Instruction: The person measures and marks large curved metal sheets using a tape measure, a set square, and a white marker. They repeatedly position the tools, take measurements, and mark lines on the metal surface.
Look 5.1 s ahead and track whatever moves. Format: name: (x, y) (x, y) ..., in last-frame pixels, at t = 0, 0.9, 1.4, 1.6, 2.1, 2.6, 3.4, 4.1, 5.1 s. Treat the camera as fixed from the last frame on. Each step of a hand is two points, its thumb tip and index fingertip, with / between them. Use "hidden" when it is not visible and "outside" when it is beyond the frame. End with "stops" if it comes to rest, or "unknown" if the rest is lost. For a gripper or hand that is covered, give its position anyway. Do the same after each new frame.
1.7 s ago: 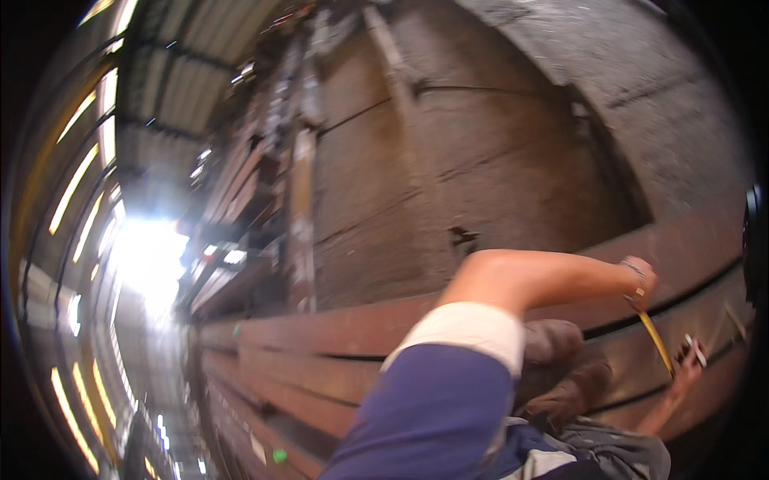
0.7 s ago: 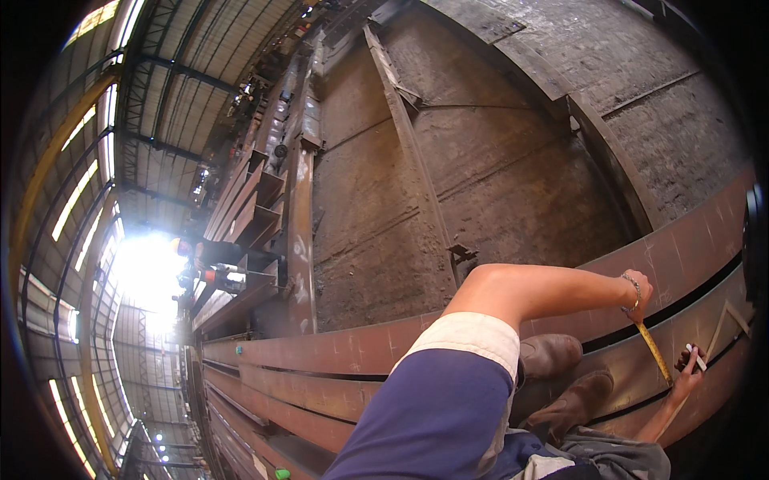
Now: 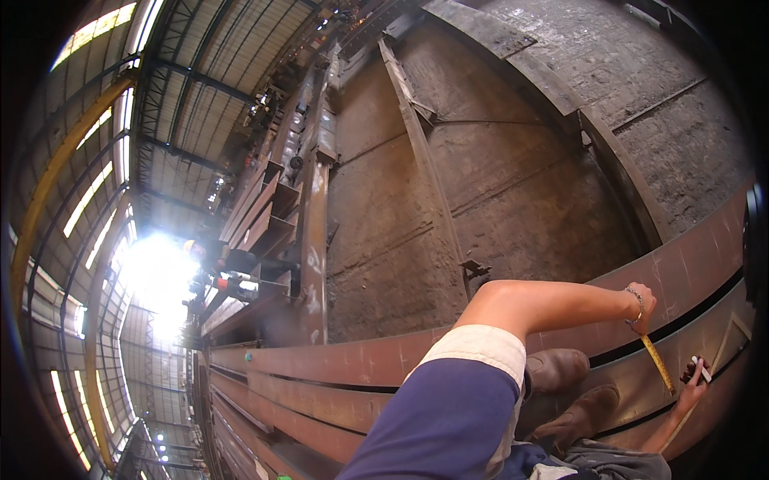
white chalk marker: (702, 368) (700, 366) (696, 378) (691, 386) (673, 431) (671, 433) (670, 381) (667, 369) (692, 407)
left hand: (638, 336)/(635, 317) (634, 335)/(632, 320) (636, 340)/(632, 322) (634, 340)/(627, 327) (651, 320)/(648, 307) stops
right hand: (702, 361)/(700, 358) (700, 360)/(697, 357) (697, 364)/(694, 361) (691, 376)/(689, 372) (677, 419)/(672, 418) (675, 422)/(671, 420) (667, 375)/(664, 375) (662, 366)/(660, 368) (696, 395)/(693, 396)

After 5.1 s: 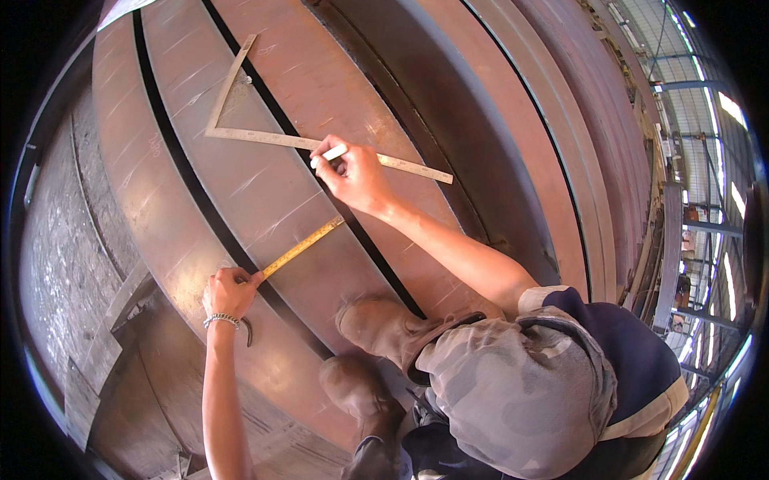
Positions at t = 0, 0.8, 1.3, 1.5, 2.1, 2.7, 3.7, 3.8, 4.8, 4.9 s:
yellow tape measure: (281, 260) (266, 241) (267, 241) (266, 242) (266, 242) (266, 241) (257, 249) (257, 249) (266, 240) (265, 242)
white chalk marker: (332, 154) (348, 147) (304, 171) (304, 173) (303, 176) (288, 151) (249, 216) (249, 216) (298, 156) (322, 145)
left hand: (259, 275)/(248, 282) (244, 257)/(233, 263) stops
right hand: (314, 160)/(317, 163) (331, 154)/(333, 157) (302, 186)/(308, 188) (302, 189)/(309, 191) (303, 192)/(309, 193) (276, 166)/(282, 165) (251, 234)/(256, 228) (251, 234)/(256, 228) (281, 162)/(284, 164) (304, 144)/(305, 147)

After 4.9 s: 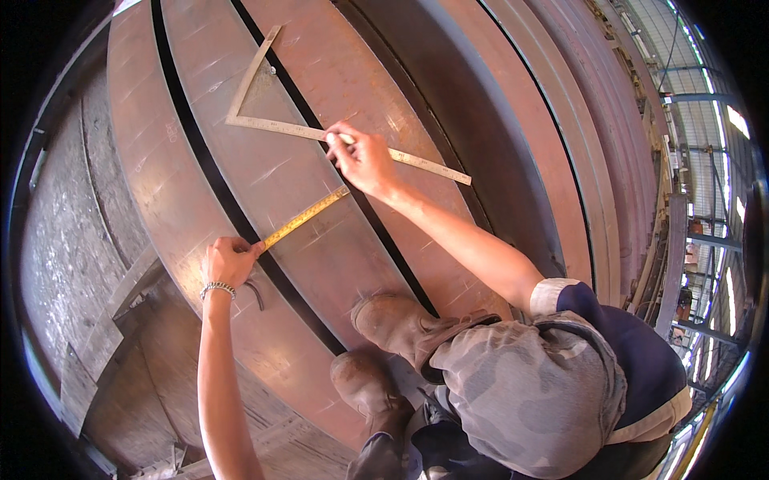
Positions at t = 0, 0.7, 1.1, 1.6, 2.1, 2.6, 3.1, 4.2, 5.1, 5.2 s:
yellow tape measure: (280, 234) (183, 267) (181, 296) (189, 286) (213, 273) (283, 232) (276, 233) (277, 233) (336, 219) (313, 186)
white chalk marker: (345, 139) (370, 128) (363, 146) (280, 161) (304, 166) (381, 144) (376, 147) (377, 152) (501, 204) (509, 210)
L-shaped metal set square: (306, 132) (307, 133) (294, 138) (250, 160) (248, 171) stops
left hand: (261, 246)/(249, 252) (173, 293)/(168, 305) (168, 327)/(163, 339) (174, 319)/(167, 329) (197, 301)/(189, 310) (260, 248)/(249, 257) (256, 248)/(244, 254) (258, 247)/(245, 255) (311, 235)/(298, 237) (287, 209)/(279, 217)
right hand: (327, 138)/(328, 141) (362, 152)/(370, 139) (346, 165)/(356, 149) (269, 191)/(274, 171) (299, 187)/(296, 170) (371, 154)/(367, 149) (368, 157)/(363, 153) (369, 162)/(366, 156) (479, 215)/(495, 190) (490, 218)/(504, 196)

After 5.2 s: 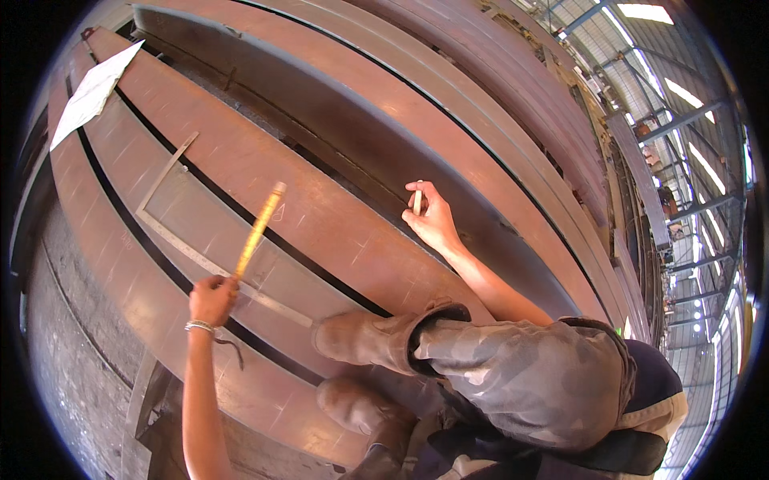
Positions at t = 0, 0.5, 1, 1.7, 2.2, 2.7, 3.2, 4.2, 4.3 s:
yellow tape measure: (249, 251) (260, 235) (326, 262) (357, 302) (317, 267) (306, 266) (284, 283) (139, 324) (135, 327)
white chalk marker: (418, 198) (442, 199) (423, 170) (391, 230) (366, 193) (370, 186) (372, 189) (281, 300) (281, 297)
left hand: (235, 277)/(233, 287) (245, 256)/(241, 265) (307, 280)/(295, 285) (345, 319)/(333, 326) (306, 305)/(296, 288) (287, 308)/(280, 295) (275, 317)/(265, 312) (166, 358)/(164, 360) (163, 359)/(161, 362)
right hand: (405, 213)/(408, 189) (425, 219)/(440, 183) (416, 178)/(413, 183) (384, 252)/(389, 248) (355, 206)/(361, 212) (358, 196)/(360, 204) (363, 198)/(364, 207) (292, 316)/(289, 294) (292, 314)/(290, 293)

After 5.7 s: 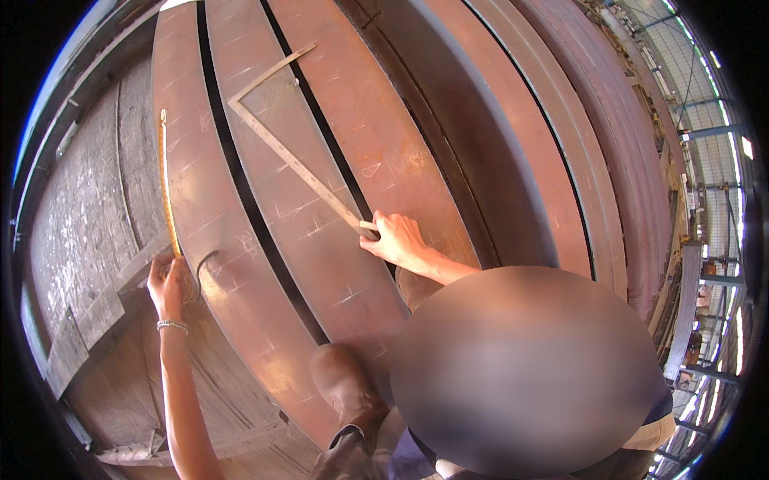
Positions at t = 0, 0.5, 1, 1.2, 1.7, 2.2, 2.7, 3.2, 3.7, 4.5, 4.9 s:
yellow tape measure: (168, 214) (166, 209) (177, 202) (178, 207) (196, 199) (254, 237) (252, 198) (256, 194) (253, 197) stops
white chalk marker: (369, 226) (379, 210) (473, 150) (514, 165) (482, 221) (480, 226) (491, 179) (465, 175) (444, 164) (319, 141) (298, 147)
L-shaped metal set square: (290, 158) (310, 143) (466, 69) (527, 125) (523, 173) (520, 176) (522, 167) stops
left hand: (177, 258)/(175, 260) (175, 257)/(172, 259) (184, 254)/(179, 252) (185, 254)/(181, 253) (198, 250)/(194, 248) (232, 263)/(224, 257) (224, 220)/(218, 211) stops
right hand: (363, 241)/(379, 228) (361, 221)/(374, 231) (455, 151)/(453, 162) (497, 157)/(493, 167) (471, 216)/(472, 227) (472, 221)/(475, 234) (485, 179)/(474, 186) (461, 176)/(453, 181) (440, 167)/(433, 174) (309, 136)/(316, 149) (289, 151)/(296, 156)

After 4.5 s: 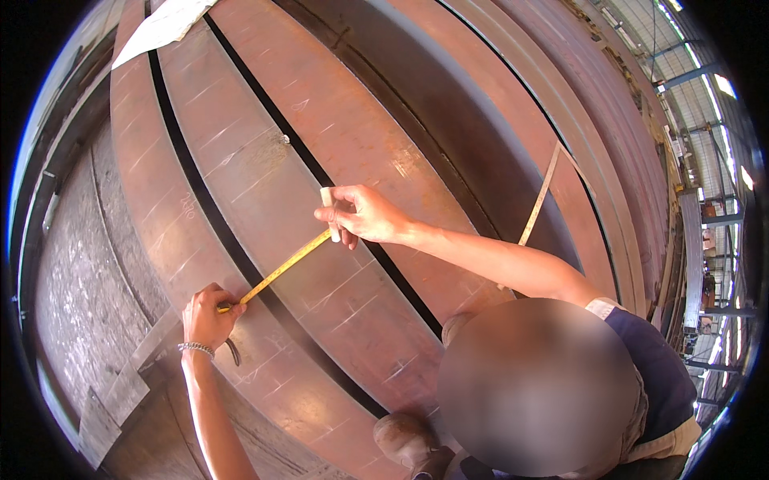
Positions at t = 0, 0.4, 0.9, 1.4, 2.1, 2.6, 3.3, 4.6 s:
yellow tape measure: (266, 282) (265, 283) (265, 284) (265, 284) (262, 282) (218, 339) stops
white chalk marker: (330, 214) (305, 220) (293, 219) (289, 220) (287, 194) (282, 185) (279, 206) (219, 298)
left hand: (241, 310)/(233, 304) (243, 309)/(234, 304) (243, 310)/(234, 304) (243, 310)/(235, 304) (242, 308)/(235, 302) (200, 371)/(193, 362) (209, 361)/(202, 349) (205, 358)/(204, 345)
right hand: (318, 211)/(328, 221) (297, 228)/(306, 231) (294, 238)/(302, 236) (293, 241)/(304, 240) (274, 207)/(280, 202) (259, 200)/(268, 203) (262, 222)/(270, 223) (223, 313)/(231, 311)

